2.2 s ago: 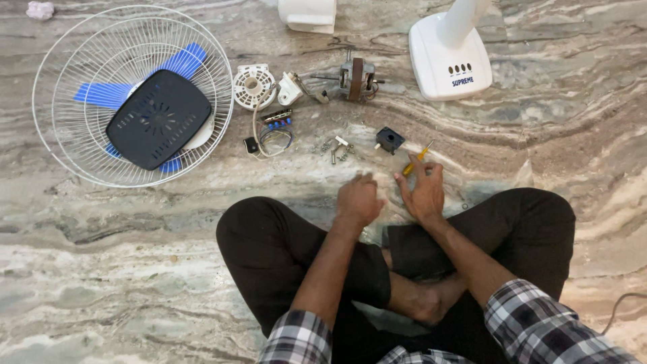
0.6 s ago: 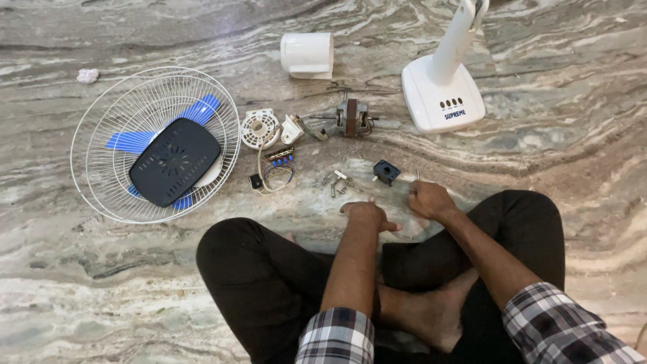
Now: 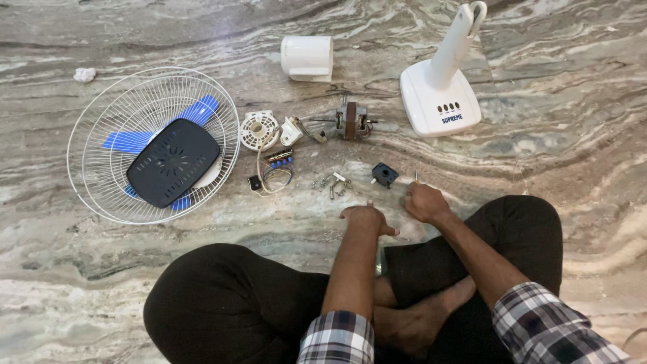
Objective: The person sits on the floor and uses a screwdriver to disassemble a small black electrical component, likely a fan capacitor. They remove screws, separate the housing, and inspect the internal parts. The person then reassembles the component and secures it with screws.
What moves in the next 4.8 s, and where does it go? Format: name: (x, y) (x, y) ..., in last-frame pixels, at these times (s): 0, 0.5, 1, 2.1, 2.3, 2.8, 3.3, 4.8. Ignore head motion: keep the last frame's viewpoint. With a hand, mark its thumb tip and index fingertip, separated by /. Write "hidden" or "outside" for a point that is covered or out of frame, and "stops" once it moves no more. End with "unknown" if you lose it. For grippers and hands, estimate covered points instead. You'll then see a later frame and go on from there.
yellow-handled screwdriver: (417, 179) (417, 178) (411, 181) (399, 174) (401, 171) (418, 164) (412, 164) (402, 152)
small black plastic gearbox housing: (384, 175) (384, 175) (384, 175) (375, 170) (379, 172) (395, 161) (388, 160) (382, 157)
metal fan motor: (351, 121) (351, 121) (351, 121) (344, 121) (346, 129) (359, 152) (359, 155) (364, 153)
left hand: (398, 235)/(379, 215) (397, 235)/(372, 218) (396, 237)/(373, 216) (342, 126)/(345, 103) (344, 137)/(351, 113) (357, 154)/(365, 136) stops
right hand: (406, 199)/(412, 197) (406, 199)/(410, 193) (407, 196)/(407, 194) (386, 178)/(388, 182) (391, 177)/(392, 183) (406, 167)/(407, 174) (398, 167)/(400, 172) (387, 160)/(391, 156)

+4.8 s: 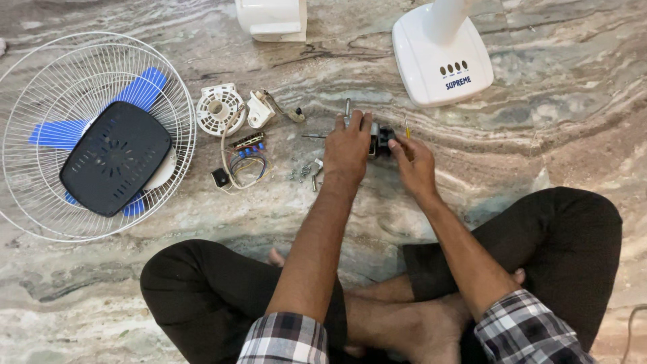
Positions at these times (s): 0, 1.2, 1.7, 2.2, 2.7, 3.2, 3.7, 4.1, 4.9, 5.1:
yellow-handled screwdriver: (408, 133) (423, 118) (444, 95) (410, 104) (409, 99) (405, 105) (410, 107) (419, 109) (438, 130) (431, 150)
small black plastic gearbox housing: (385, 142) (393, 127) (418, 123) (387, 130) (398, 134) (400, 139) (399, 139) (397, 138) (353, 153) (353, 151)
metal fan motor: (364, 140) (377, 136) (408, 140) (380, 146) (384, 144) (389, 147) (387, 149) (385, 149) (362, 151) (362, 149)
left hand: (356, 146)/(367, 112) (375, 157)/(371, 103) (435, 153)/(389, 111) (410, 156)/(369, 118) (411, 159)/(369, 120) (412, 168)/(376, 117) (409, 168)/(374, 116) (410, 166)/(373, 116) (385, 166)/(352, 128) (385, 163)/(349, 127)
right hand: (392, 145)/(395, 138) (394, 142)/(405, 120) (425, 140)/(433, 111) (382, 149)/(406, 127) (396, 154)/(392, 109) (402, 145)/(393, 116) (414, 153)/(411, 122) (407, 157)/(418, 124) (423, 134)/(420, 130) (411, 155)/(412, 146)

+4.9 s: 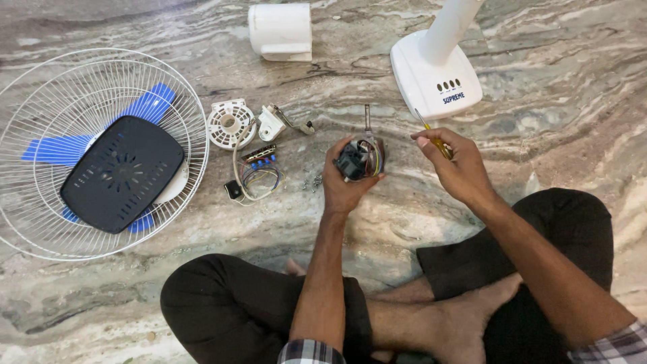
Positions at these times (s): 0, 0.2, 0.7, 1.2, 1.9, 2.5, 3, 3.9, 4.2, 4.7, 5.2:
yellow-handled screwdriver: (435, 139) (429, 157) (407, 142) (429, 135) (426, 133) (436, 143) (438, 142) (445, 145) (445, 148) (452, 155) (457, 152)
small black plastic gearbox housing: (352, 162) (352, 160) (377, 153) (396, 154) (399, 153) (414, 170) (416, 169) (417, 165) stops
metal fan motor: (362, 160) (362, 158) (378, 157) (390, 161) (386, 159) (402, 171) (405, 169) (405, 167) stops
left hand: (384, 173)/(352, 138) (383, 170)/(349, 138) (398, 173)/(362, 133) (404, 179)/(378, 136) (392, 174)/(379, 139) (403, 186)/(394, 160) (404, 185)/(396, 157) (404, 183)/(397, 156) (404, 182)/(398, 156) (402, 182)/(399, 155) (401, 178)/(396, 154)
right hand: (422, 142)/(417, 139) (411, 162)/(410, 154) (386, 184)/(401, 147) (415, 176)/(410, 144) (418, 170)/(411, 142) (438, 187)/(421, 158) (438, 186)/(423, 155) (440, 184)/(429, 154) (440, 182)/(429, 153) (437, 182)/(427, 141) (436, 178)/(445, 136)

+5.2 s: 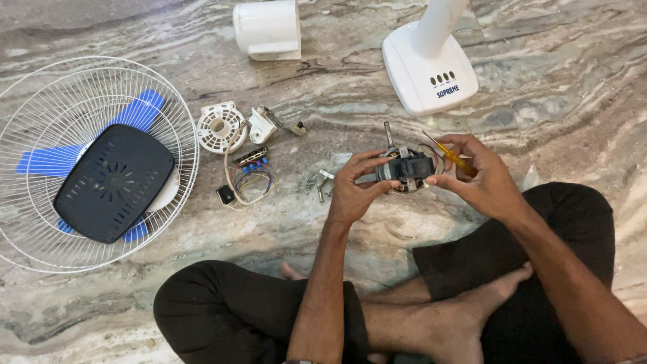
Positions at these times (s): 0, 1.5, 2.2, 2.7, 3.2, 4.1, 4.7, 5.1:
yellow-handled screwdriver: (452, 157) (429, 170) (473, 157) (479, 173) (458, 149) (455, 137) (432, 152) (432, 152)
small black plastic gearbox housing: (412, 169) (415, 175) (445, 162) (463, 150) (433, 152) (405, 160) stops
right hand: (431, 184)/(439, 140) (421, 204)/(420, 148) (454, 186)/(448, 151) (500, 150)/(460, 154) (429, 165)/(440, 148) (423, 159)/(434, 127) (426, 168)/(415, 141) (427, 167)/(420, 143)

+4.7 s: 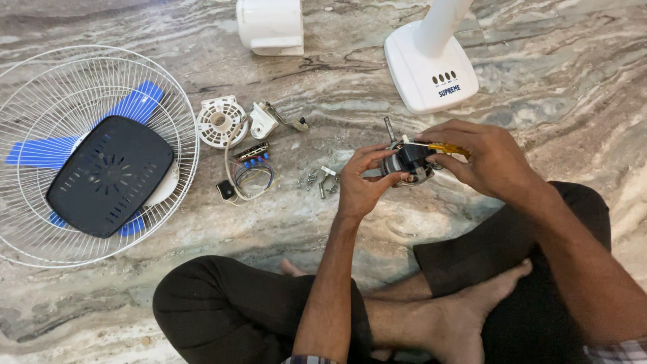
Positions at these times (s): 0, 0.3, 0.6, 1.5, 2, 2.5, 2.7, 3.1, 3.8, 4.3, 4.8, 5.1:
yellow-handled screwdriver: (441, 148) (441, 148) (445, 147) (442, 149) (443, 151) (438, 149) (435, 149) (438, 149) (443, 158) (447, 170) (422, 126) (430, 128)
small black plastic gearbox housing: (412, 155) (413, 153) (418, 153) (422, 152) (421, 161) (410, 160) (409, 159) (411, 158) (425, 169) (424, 179) (406, 139) (413, 142)
metal fan motor: (407, 165) (407, 165) (408, 165) (406, 162) (408, 163) (407, 164) (406, 164) (408, 163) (415, 167) (413, 172) (400, 152) (408, 153)
left hand: (404, 176)/(394, 152) (405, 174)/(395, 150) (407, 175)/(397, 152) (404, 175)/(395, 150) (405, 176)/(397, 151) (403, 176)/(394, 149) (403, 176)/(393, 150) (406, 176)/(396, 149) (412, 185)/(404, 155) (412, 196)/(405, 167) (400, 161)/(387, 135) (396, 167)/(388, 138)
right hand: (434, 164)/(424, 137) (435, 163)/(428, 139) (433, 162)/(430, 138) (422, 164)/(436, 129) (442, 170)/(430, 142) (433, 173)/(427, 144) (430, 173)/(427, 144) (432, 173)/(429, 142) (435, 190)/(430, 155) (434, 200)/(429, 168) (417, 155)/(412, 127) (423, 158)/(419, 126)

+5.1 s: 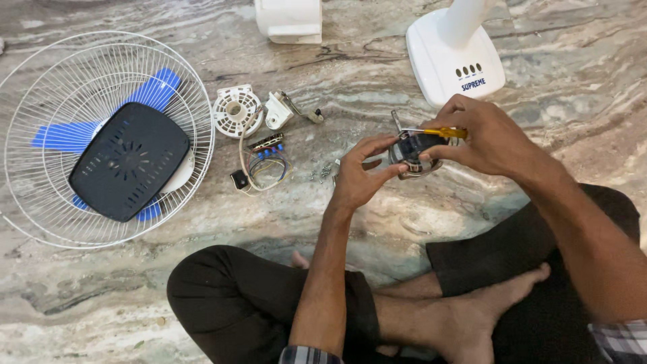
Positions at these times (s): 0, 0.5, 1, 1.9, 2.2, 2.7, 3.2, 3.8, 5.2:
yellow-handled screwdriver: (437, 131) (441, 134) (442, 136) (442, 138) (443, 140) (450, 136) (452, 135) (451, 136) (449, 121)
small black plastic gearbox housing: (420, 145) (421, 147) (421, 148) (423, 151) (422, 153) (431, 149) (432, 148) (433, 148) (434, 140)
small metal screw: hidden hidden hidden hidden (377, 150) (412, 151) (414, 154) hidden hidden
left hand: (402, 169)/(394, 140) (338, 157)/(327, 145) (341, 172)/(336, 165) (350, 176)/(349, 174) (377, 155)/(375, 152) (410, 157)/(408, 150) (411, 159)/(410, 152) (413, 161)/(411, 151) (424, 165)/(412, 135)
right hand: (429, 162)/(426, 129) (429, 166)/(430, 133) (431, 169)/(434, 136) (431, 172)/(433, 138) (430, 173)/(432, 138) (436, 169)/(439, 134) (438, 168)/(438, 133) (438, 169)/(439, 132) (460, 131)/(457, 116)

